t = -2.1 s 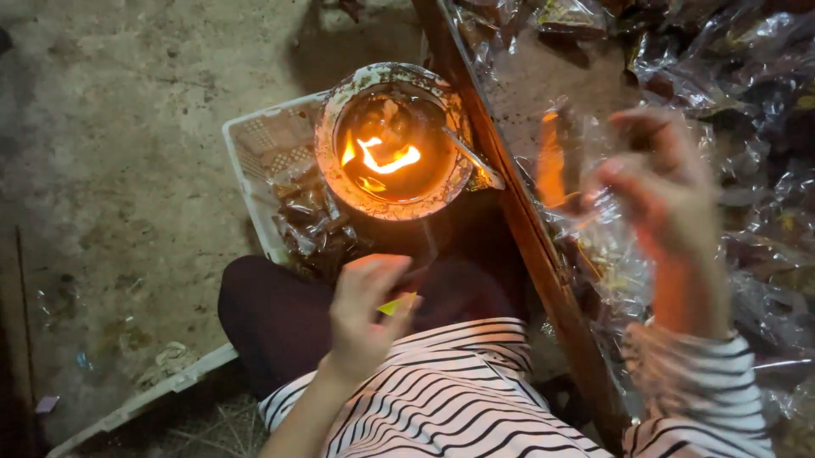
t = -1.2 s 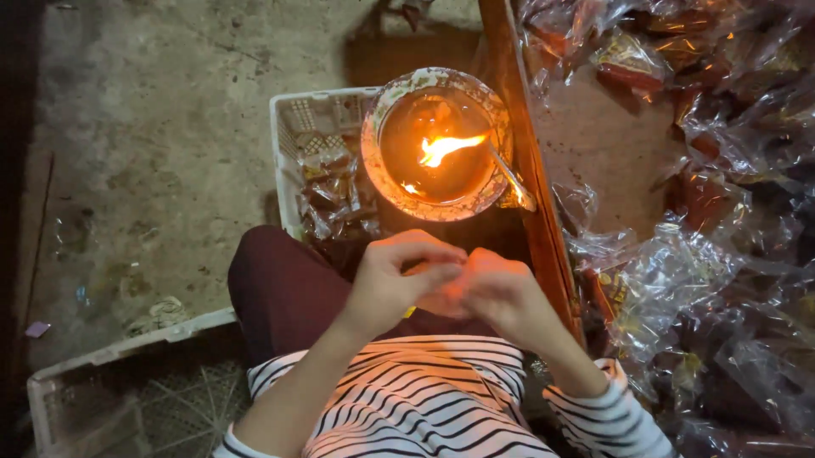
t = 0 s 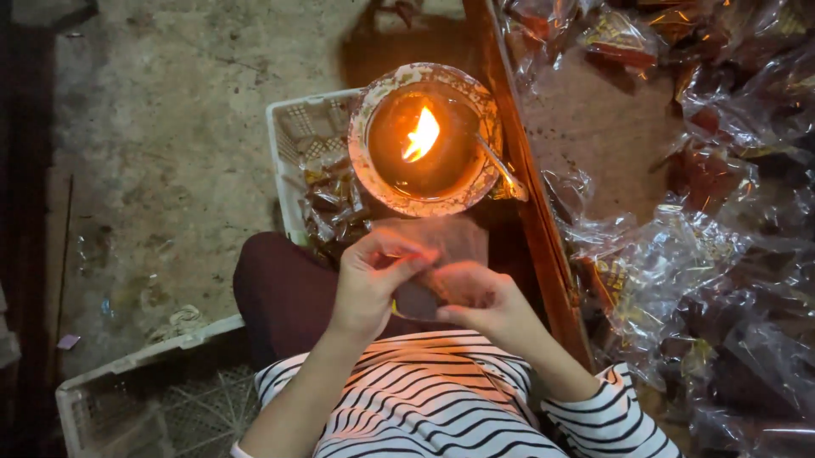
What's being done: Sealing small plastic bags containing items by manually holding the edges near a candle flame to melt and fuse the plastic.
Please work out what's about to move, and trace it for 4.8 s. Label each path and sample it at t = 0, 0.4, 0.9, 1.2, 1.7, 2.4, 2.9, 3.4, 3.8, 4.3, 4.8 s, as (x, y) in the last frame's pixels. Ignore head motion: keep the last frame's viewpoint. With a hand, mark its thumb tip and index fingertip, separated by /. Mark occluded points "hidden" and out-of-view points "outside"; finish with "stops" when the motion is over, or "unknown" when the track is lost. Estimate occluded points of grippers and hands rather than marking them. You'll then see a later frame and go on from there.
clear plastic bag with brown contents: (430, 265) (430, 275) (426, 265) (442, 260) (447, 262) (462, 271) (453, 288) (421, 293) (432, 203) (401, 239) (411, 266)
left hand: (434, 256)/(422, 245) (390, 269)/(381, 249) (389, 255)/(408, 253) (417, 266)/(418, 271) (397, 263)/(387, 289) (436, 292)/(427, 275) (442, 338)/(444, 329) (427, 318)/(420, 331) (435, 340)/(436, 355) (390, 236)/(402, 233) (398, 258)/(413, 250)
right hand: (436, 313)/(434, 272) (453, 290)/(460, 262) (483, 265)/(483, 277) (511, 250)/(501, 248) (491, 272)/(504, 280) (492, 284)/(506, 282) (480, 261)/(460, 231) (425, 283)/(411, 268) (427, 190)/(426, 187) (418, 215)/(426, 236) (405, 277)/(427, 232)

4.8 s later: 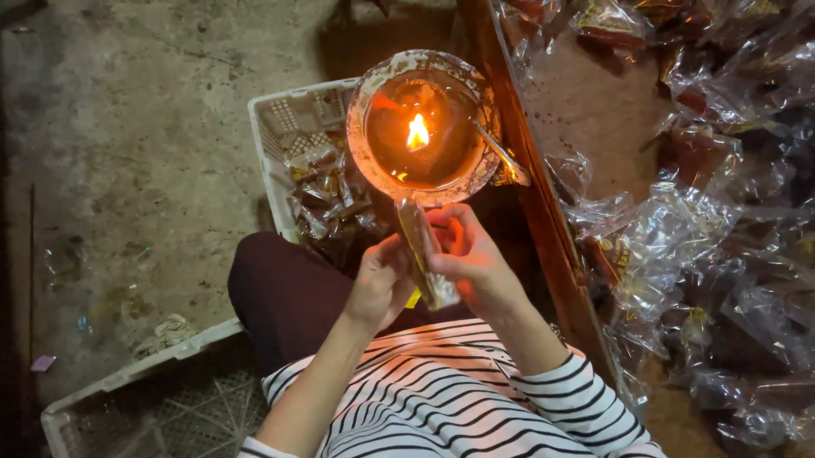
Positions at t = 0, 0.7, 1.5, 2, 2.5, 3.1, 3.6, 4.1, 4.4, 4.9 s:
clear plastic bag with brown contents: (700, 155) (705, 126) (488, 236) (463, 291) (445, 305) (439, 318) (456, 260) (461, 247) (469, 237) (441, 262)
left hand: (409, 247)/(424, 238) (334, 269)/(338, 265) (453, 252)/(416, 213) (456, 247)/(452, 256) (468, 219)/(433, 251) (463, 232)/(411, 270) (443, 260)/(415, 250) (470, 256)/(414, 244) (459, 257)/(440, 266) (435, 253)/(451, 258)
right hand: (423, 265)/(437, 219) (686, 146)/(743, 129) (508, 227)/(526, 197) (509, 315)/(443, 217) (461, 356)/(415, 297) (443, 373)/(427, 330) (461, 283)/(523, 226) (473, 253)/(519, 221) (489, 242)/(527, 198) (482, 256)/(453, 238)

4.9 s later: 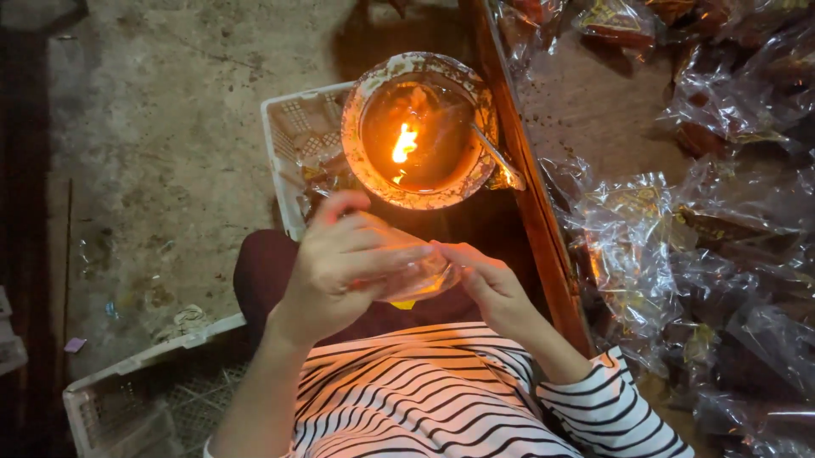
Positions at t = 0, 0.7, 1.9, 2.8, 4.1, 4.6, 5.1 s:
clear plastic bag with brown contents: (418, 270) (438, 326) (438, 261) (409, 259) (445, 255) (468, 298) (445, 306)
left hand: (404, 261)/(418, 267) (465, 298)/(434, 303) (445, 291)/(432, 255) (368, 223)/(355, 268) (410, 274)/(389, 288) (444, 376)/(446, 364) (447, 353)/(443, 349)
right hand: (464, 265)/(436, 244) (438, 333)/(431, 310) (508, 241)/(528, 229) (501, 233)/(493, 246) (474, 274)/(489, 267) (489, 260)/(504, 264) (430, 312)/(441, 299)

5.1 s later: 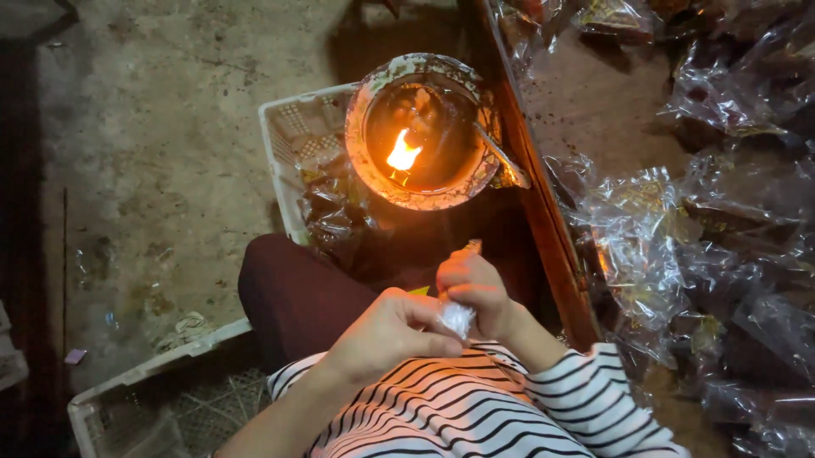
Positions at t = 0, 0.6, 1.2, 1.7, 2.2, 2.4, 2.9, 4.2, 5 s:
clear plastic bag with brown contents: (458, 305) (432, 197) (402, 217) (426, 253) hidden hidden hidden hidden hidden
clear plastic bag with brown contents: (632, 254) (632, 254) (632, 254) (632, 254) (611, 244) (639, 245) (592, 232) (428, 256) (427, 255)
left hand: (463, 352)/(458, 348) (470, 340)/(467, 341) (395, 229)/(403, 221) (439, 270)/(436, 251) (312, 259)/(320, 251) (319, 260)/(321, 246) (472, 276)/(460, 230) (431, 255)/(428, 239) (408, 261)/(399, 265)
right hand: (444, 311)/(454, 299) (424, 176)/(426, 180) (416, 218)/(430, 227) (421, 231)/(448, 221) (593, 265)/(629, 227) (622, 256)/(645, 234) (643, 237)/(644, 226) (448, 265)/(467, 278) (474, 254)/(474, 255)

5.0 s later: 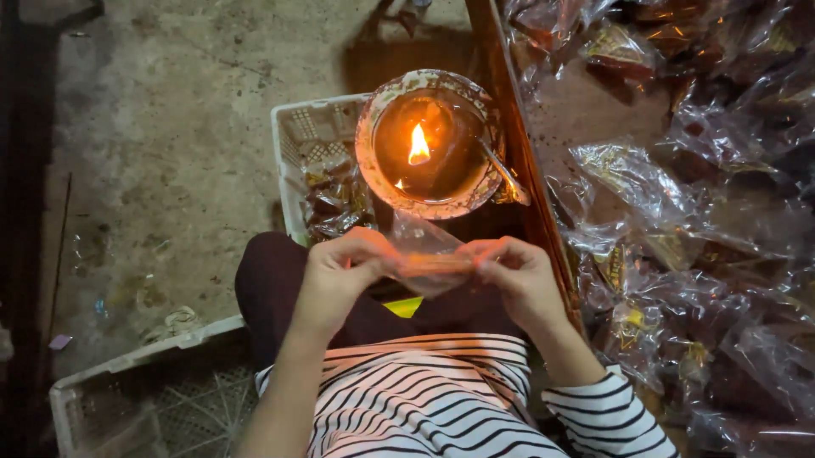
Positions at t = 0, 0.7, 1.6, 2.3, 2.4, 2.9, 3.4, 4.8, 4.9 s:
clear plastic bag with brown contents: (427, 258) (438, 254) (473, 261) (471, 254) (473, 260) (459, 296) (419, 271) (406, 259) (426, 276)
left hand: (408, 262)/(399, 265) (391, 255)/(382, 272) (414, 257)/(412, 279) (459, 256)/(452, 263) (466, 267)/(445, 269) (457, 359)/(449, 350) (439, 300)/(412, 332) (403, 267)/(401, 240) (421, 281)/(428, 257)
right hand: (472, 262)/(472, 263) (511, 251)/(509, 271) (524, 265)/(539, 270) (497, 272)/(501, 269) (495, 274)/(506, 271) (488, 260)/(481, 261) (424, 309)/(425, 265) (409, 265)/(435, 262) (414, 264)/(431, 246)

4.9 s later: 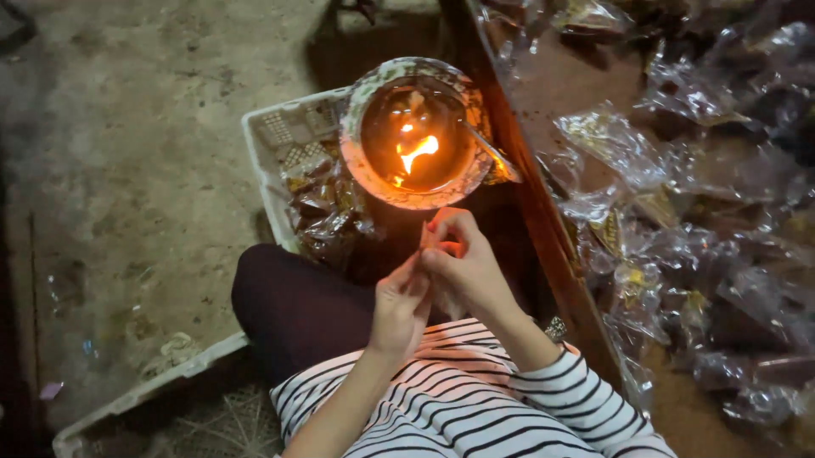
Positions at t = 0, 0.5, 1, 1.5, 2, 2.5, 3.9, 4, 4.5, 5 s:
empty clear bag with yellow print: (611, 146) (599, 137) (487, 304) (470, 292) (590, 146) (617, 119) stops
clear plastic bag with brown contents: hidden hidden hidden hidden (727, 133) (398, 242) (456, 266) (456, 268) (422, 292) (444, 249)
left hand: (429, 273)/(432, 248) (324, 263)/(333, 250) (470, 307)/(473, 307) (427, 300)/(421, 322) (587, 214)/(534, 134) (420, 254)/(425, 273) (444, 295)/(442, 280) (443, 285)/(443, 274) (377, 243)/(388, 282) (425, 273)/(392, 222)
right hand: (420, 256)/(434, 237) (618, 178)/(629, 128) (491, 302)/(501, 302) (588, 229)/(562, 238) (779, 164)/(776, 145) (434, 323)/(438, 237) (467, 279)/(464, 292) (468, 280)/(473, 299) (437, 337)/(429, 290) (484, 247)/(479, 248)

